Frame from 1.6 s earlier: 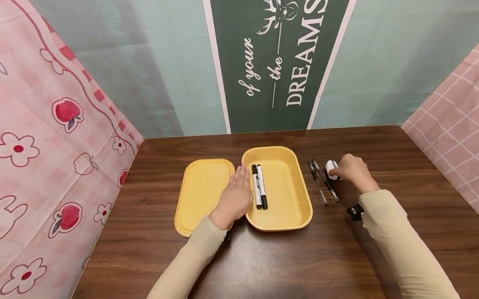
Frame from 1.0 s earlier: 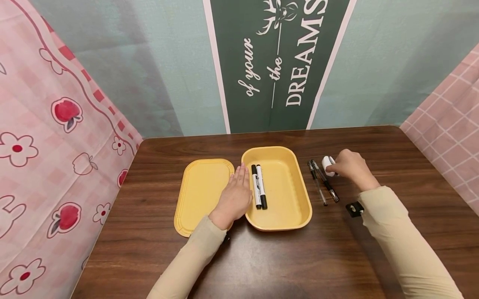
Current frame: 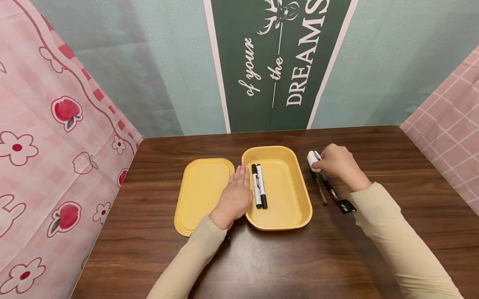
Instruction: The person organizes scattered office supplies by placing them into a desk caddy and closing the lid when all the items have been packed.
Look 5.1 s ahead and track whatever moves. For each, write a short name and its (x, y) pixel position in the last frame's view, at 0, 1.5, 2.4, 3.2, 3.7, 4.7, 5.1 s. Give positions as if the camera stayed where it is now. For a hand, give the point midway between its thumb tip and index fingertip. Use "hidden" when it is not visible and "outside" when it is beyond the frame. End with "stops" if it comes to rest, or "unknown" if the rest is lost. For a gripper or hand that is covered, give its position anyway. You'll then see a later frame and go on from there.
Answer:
small white stapler: (314, 160) (268, 172) (267, 174) stops
right hand: (329, 167) (278, 175) (274, 177) (273, 178) (286, 162) (321, 162) (330, 164)

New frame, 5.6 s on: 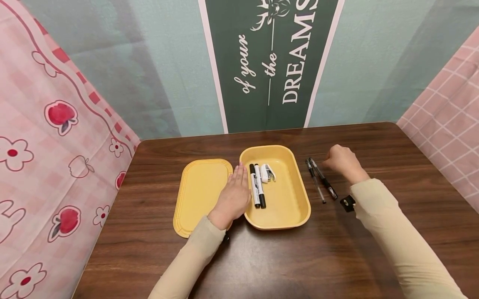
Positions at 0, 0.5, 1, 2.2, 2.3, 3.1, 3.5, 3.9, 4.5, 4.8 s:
black gel pen: (323, 179) (323, 179) (324, 178) (323, 176) (323, 176) (319, 172) (313, 167) (302, 161) (285, 164) (277, 169)
right hand: (335, 166) (337, 170) (333, 173) (332, 173) (332, 173) (330, 167) (325, 163) (315, 158) (294, 158) (284, 162)

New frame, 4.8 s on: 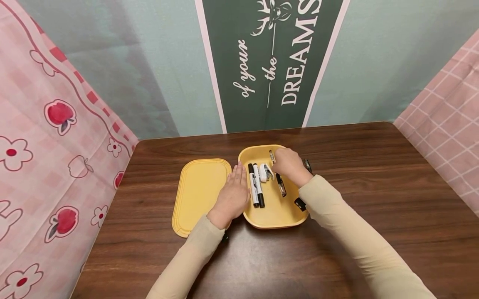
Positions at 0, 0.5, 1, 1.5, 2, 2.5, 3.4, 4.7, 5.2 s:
black gel pen: (278, 174) (277, 181) (277, 188) stops
black gel pen with clear barrel: (310, 169) (310, 169) (310, 169) (310, 169) (310, 169) (310, 169) (310, 169) (319, 190) (320, 188)
right hand: (284, 165) (280, 172) (280, 178) (281, 179) (282, 177) (291, 169) (326, 165) (321, 177) (323, 177)

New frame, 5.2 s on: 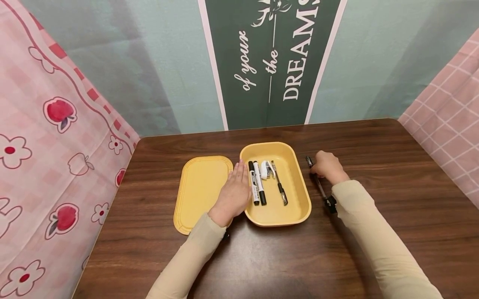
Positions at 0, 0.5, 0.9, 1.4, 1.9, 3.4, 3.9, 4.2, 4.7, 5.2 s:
black gel pen with clear barrel: (317, 179) (318, 178) (318, 176) (312, 170) (300, 169) (282, 183) (267, 194) stops
right hand: (323, 171) (324, 172) (325, 168) (321, 164) (309, 161) (283, 170) (277, 166) (248, 176) (225, 211) (227, 207)

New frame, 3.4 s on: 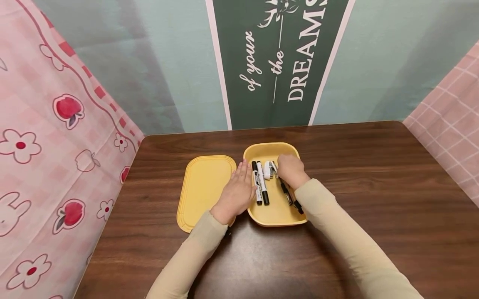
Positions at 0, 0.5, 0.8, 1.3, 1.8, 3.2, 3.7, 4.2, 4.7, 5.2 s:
black gel pen with clear barrel: (289, 183) (276, 193) (276, 193) (276, 193) (276, 193) (276, 193) hidden hidden hidden hidden
yellow plastic lid: (207, 193) (207, 193) (207, 193) (207, 193) (206, 192) (202, 180) (236, 161) (274, 160) (277, 162) (277, 163)
left hand: (257, 176) (229, 170) (196, 179) (177, 202) (176, 202) (171, 188) (203, 172) (241, 168) (245, 174) (244, 177)
right hand: (287, 170) (281, 166) (253, 176) (229, 210) (231, 206) (240, 187) (283, 174) (321, 171) (324, 171) (325, 172)

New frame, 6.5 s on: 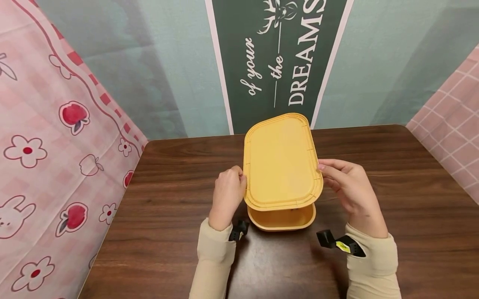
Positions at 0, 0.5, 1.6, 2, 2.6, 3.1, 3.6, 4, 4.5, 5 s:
yellow plastic lid: (282, 163) (284, 164) (287, 165) (289, 165) (290, 166) (289, 166) (289, 166) (294, 161) (297, 157) (286, 155)
left hand: (247, 179) (255, 182) (260, 185) (265, 171) (309, 146) (310, 149) (303, 149) (307, 143) (309, 138) (281, 137)
right hand: (324, 164) (321, 166) (319, 172) (318, 172) (309, 174) (307, 176) (309, 172) (301, 178) (297, 178) (306, 176)

